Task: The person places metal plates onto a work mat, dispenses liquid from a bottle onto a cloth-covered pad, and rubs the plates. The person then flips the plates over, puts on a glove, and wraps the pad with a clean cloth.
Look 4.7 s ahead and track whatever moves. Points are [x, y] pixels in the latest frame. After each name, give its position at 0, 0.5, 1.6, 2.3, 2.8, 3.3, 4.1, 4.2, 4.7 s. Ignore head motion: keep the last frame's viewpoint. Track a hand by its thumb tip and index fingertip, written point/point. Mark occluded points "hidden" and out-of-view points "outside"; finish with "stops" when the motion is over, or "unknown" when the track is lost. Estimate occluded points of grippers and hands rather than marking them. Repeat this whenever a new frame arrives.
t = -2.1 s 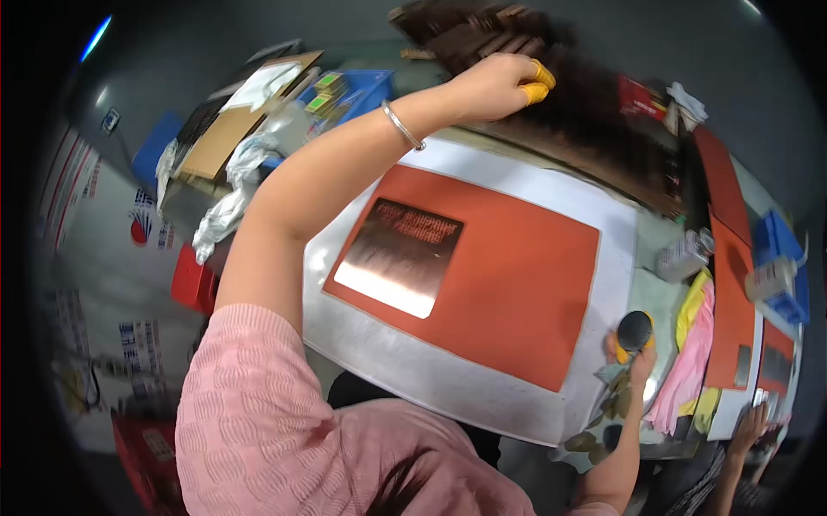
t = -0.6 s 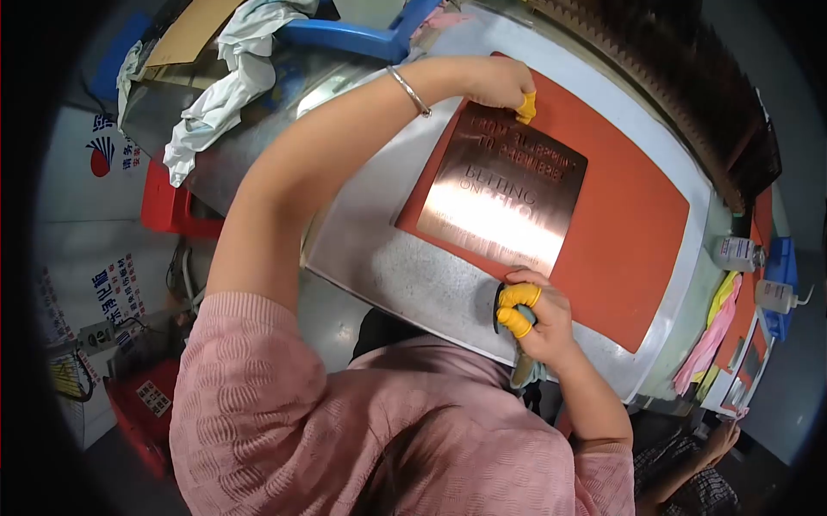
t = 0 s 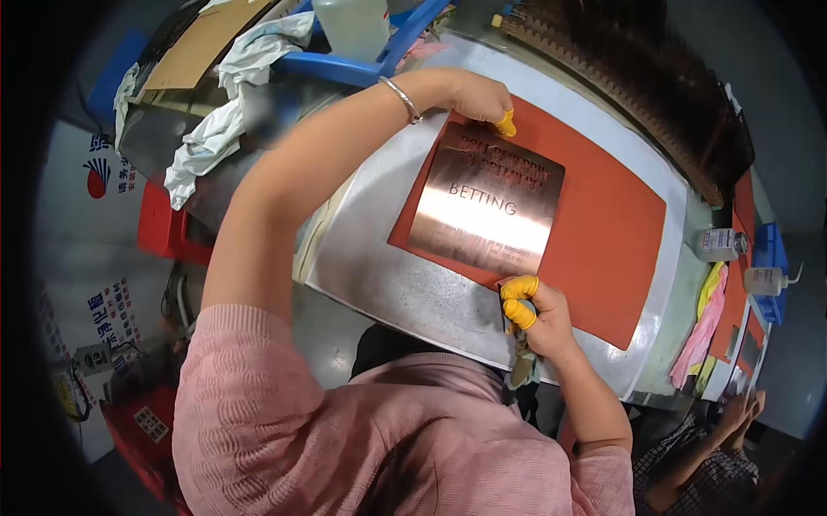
engraved copper plate: [487, 203] [648, 282] hidden hidden hidden hidden hidden hidden hidden
engraved copper plate: hidden hidden hidden hidden hidden [769, 216] [487, 194] [467, 192] [502, 243]
stained green cloth over a round pad: [517, 335] [631, 331] [665, 331] [664, 326] [682, 313] [683, 325] [671, 317] [674, 316] [619, 313]
left hand: [505, 130]/[500, 137] [543, 190]/[525, 164] [733, 101]/[722, 92] [749, 117]/[745, 102] [761, 162]/[753, 152] [781, 149]/[774, 151] [499, 119]/[490, 118] [476, 119]/[472, 121] [616, 243]/[607, 240]
right hand: [503, 304]/[503, 299] [657, 297]/[648, 289] [675, 285]/[667, 285] [674, 283]/[666, 284] [694, 288]/[689, 279] [707, 294]/[695, 284] [693, 286]/[682, 278] [694, 285]/[680, 276] [642, 256]/[616, 246]

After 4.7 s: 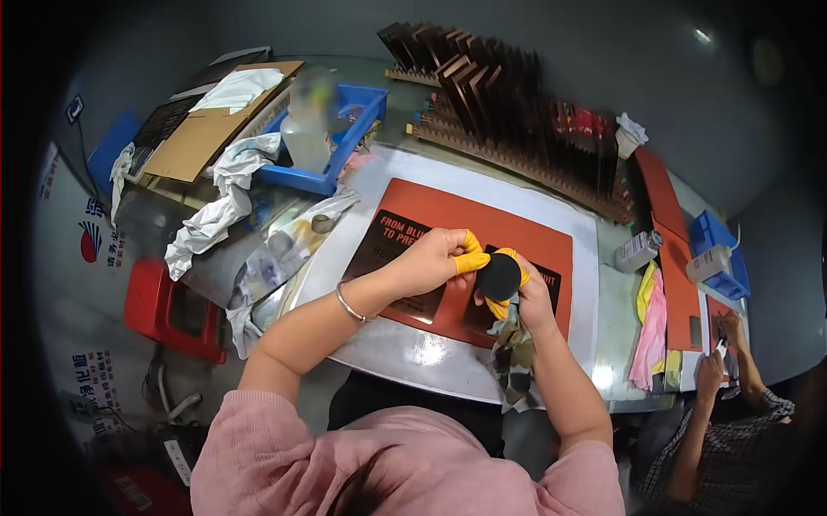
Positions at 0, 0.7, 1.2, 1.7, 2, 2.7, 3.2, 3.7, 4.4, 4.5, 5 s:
stained green cloth over a round pad: [507, 310] [480, 244] [458, 256] [442, 274] [451, 274] [453, 318] [475, 293] [446, 275] [477, 267] [471, 272] [482, 283]
left hand: [483, 258]/[479, 260] [457, 223]/[474, 199] [437, 218]/[444, 210] [399, 243]/[401, 242] [391, 315]/[403, 297] [451, 287]/[461, 308] [457, 252]/[466, 258] [428, 235]/[450, 250] [407, 279]/[414, 288] [404, 267]/[417, 277] [418, 292]/[419, 294]
right hand: [509, 263]/[488, 262] [515, 192]/[505, 212] [523, 217]/[524, 230] [503, 235]/[497, 240] [497, 246]/[505, 248] [505, 259]/[500, 261] [495, 240]/[492, 244] [524, 211]/[533, 206] [600, 204]/[602, 198] [605, 204]/[606, 201] [621, 212]/[619, 211]

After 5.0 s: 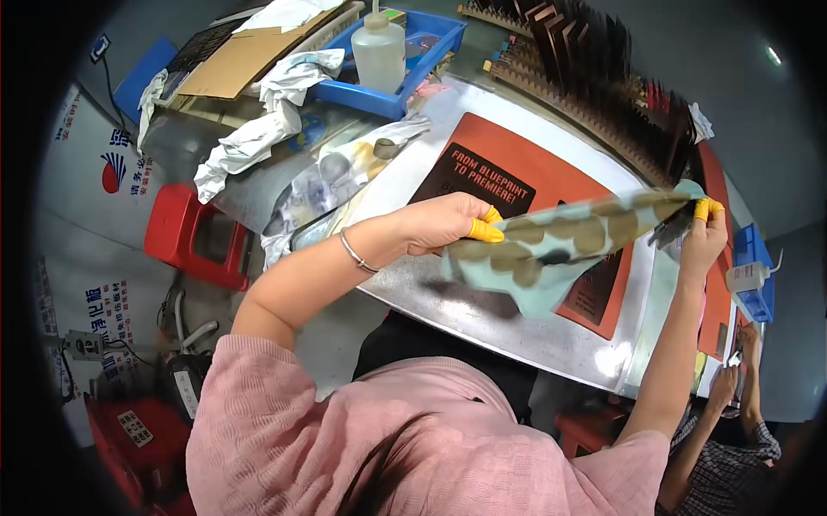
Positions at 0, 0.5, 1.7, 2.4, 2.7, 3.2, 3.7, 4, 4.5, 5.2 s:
stained green cloth over a round pad: [562, 241] [575, 197] [565, 263] [567, 241] [577, 242] [582, 244] [594, 259] [582, 264] [596, 285] [581, 288]
left hand: [498, 239]/[498, 241] [459, 200]/[462, 206] [598, 241]/[590, 248] [559, 202]/[557, 208] [569, 205]/[580, 204] [585, 202]/[574, 198] [569, 203]/[566, 198] [569, 240]/[574, 242] [568, 256]/[575, 258] [574, 264]/[586, 262]
right hand: [700, 203]/[698, 201] [685, 212]/[683, 213] [616, 233]/[614, 236] [626, 209]/[614, 212] [632, 206]/[615, 206] [632, 207]/[600, 208] [615, 235]/[608, 230] [604, 256]/[598, 249] [610, 248]/[602, 237] [609, 305]/[614, 293]

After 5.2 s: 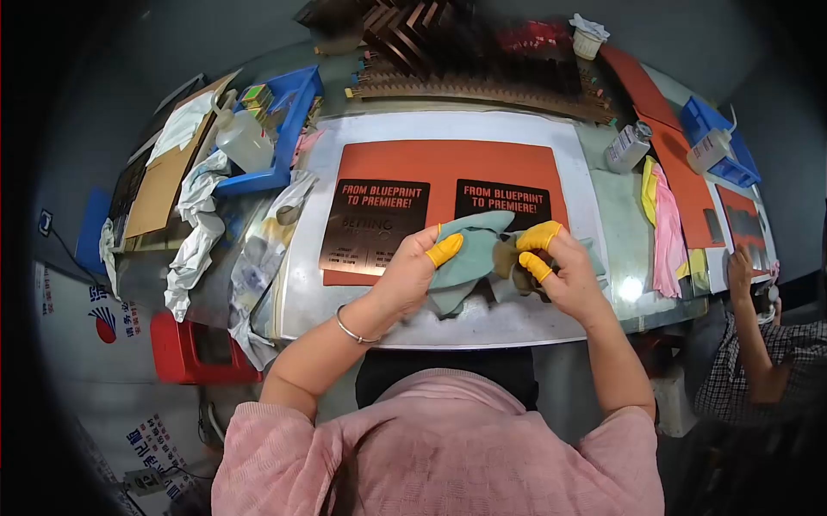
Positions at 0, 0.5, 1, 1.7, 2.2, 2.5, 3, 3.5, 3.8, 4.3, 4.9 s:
stained green cloth over a round pad: [485, 258] [499, 285] [506, 285] [521, 302] [506, 318] [488, 295] [485, 288] [494, 291] [498, 307] [493, 299] [493, 301]
left hand: [461, 240]/[480, 231] [463, 288]/[473, 273] [443, 267]/[461, 250] [477, 314]/[464, 286] [470, 290]/[483, 294] [403, 255]/[428, 243] [389, 245]/[420, 235] [389, 249]/[389, 236] [462, 305]/[469, 315] [444, 279]/[454, 270] [437, 286]/[444, 268]
right hand: [528, 260]/[527, 246] [495, 301]/[498, 292] [498, 326]/[507, 318] [495, 362]/[496, 349] [496, 377]/[496, 369] [487, 369]/[491, 359] [472, 359]/[481, 354] [470, 353]/[479, 346] [462, 377]/[469, 367] [470, 372]/[478, 364] [467, 366]/[474, 357]

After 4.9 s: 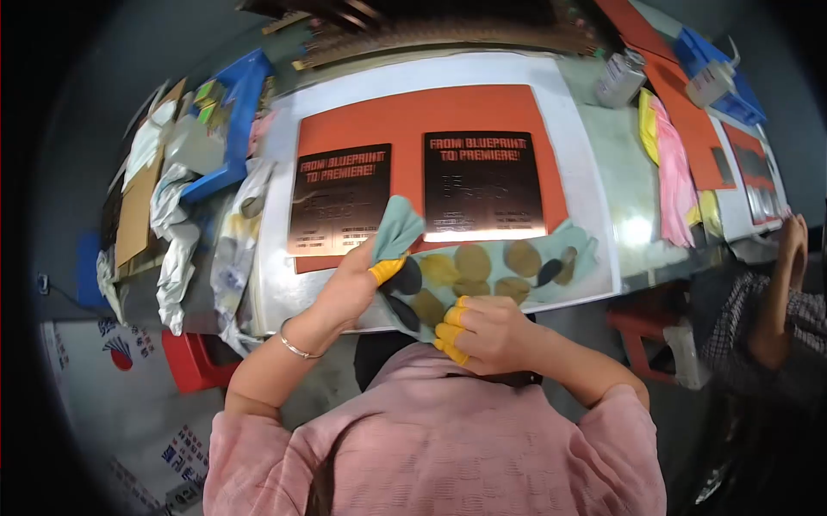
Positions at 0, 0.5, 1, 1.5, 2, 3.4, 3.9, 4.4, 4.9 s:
stained green cloth over a round pad: [472, 271] [448, 261] [448, 259] [460, 276] [449, 270] [426, 228] [437, 229] [493, 241] [481, 257]
left hand: [405, 262]/[413, 238] [391, 247]/[396, 213] [391, 254]/[396, 213] [420, 273]/[431, 263] [411, 255]/[425, 244] [399, 214]/[425, 202] [415, 266]/[336, 142] [462, 251]/[484, 234] [423, 279]/[400, 203]
right hand: [448, 349]/[454, 340] [446, 332]/[451, 321] [448, 299]/[456, 294] [453, 291]/[463, 284] [489, 317]/[490, 298] [441, 197]/[449, 193] [449, 198]/[445, 205] [462, 271]/[464, 198] [475, 236]/[456, 240]

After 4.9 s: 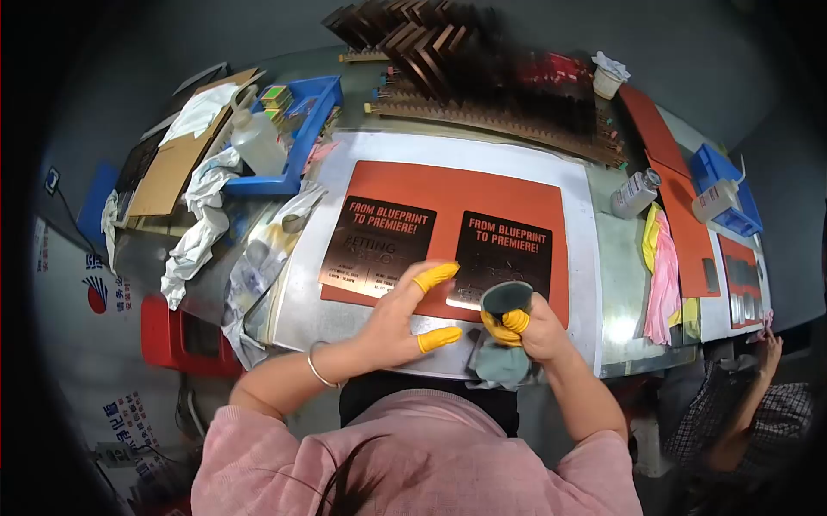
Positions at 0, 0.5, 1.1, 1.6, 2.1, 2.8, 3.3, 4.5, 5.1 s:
stained green cloth over a round pad: [504, 325] [485, 351] [461, 322] [412, 289] [327, 150] [288, 99] [291, 98] [406, 271] [387, 275]
left hand: [456, 333]/[455, 269] [465, 332]/[481, 292] [440, 275]/[453, 282] [372, 239]/[388, 268] [233, 171]/[211, 158] [270, 151]/[243, 142] [270, 151]/[247, 145] [316, 306]/[314, 289] [314, 300]/[312, 282]
right hand: [505, 308]/[486, 308] [469, 306]/[461, 342] [448, 293]/[446, 285] [389, 246]/[386, 228] [322, 88]/[312, 90] [284, 69]/[275, 70] [288, 68]/[277, 67] [349, 274]/[350, 263] [340, 283]/[338, 276]

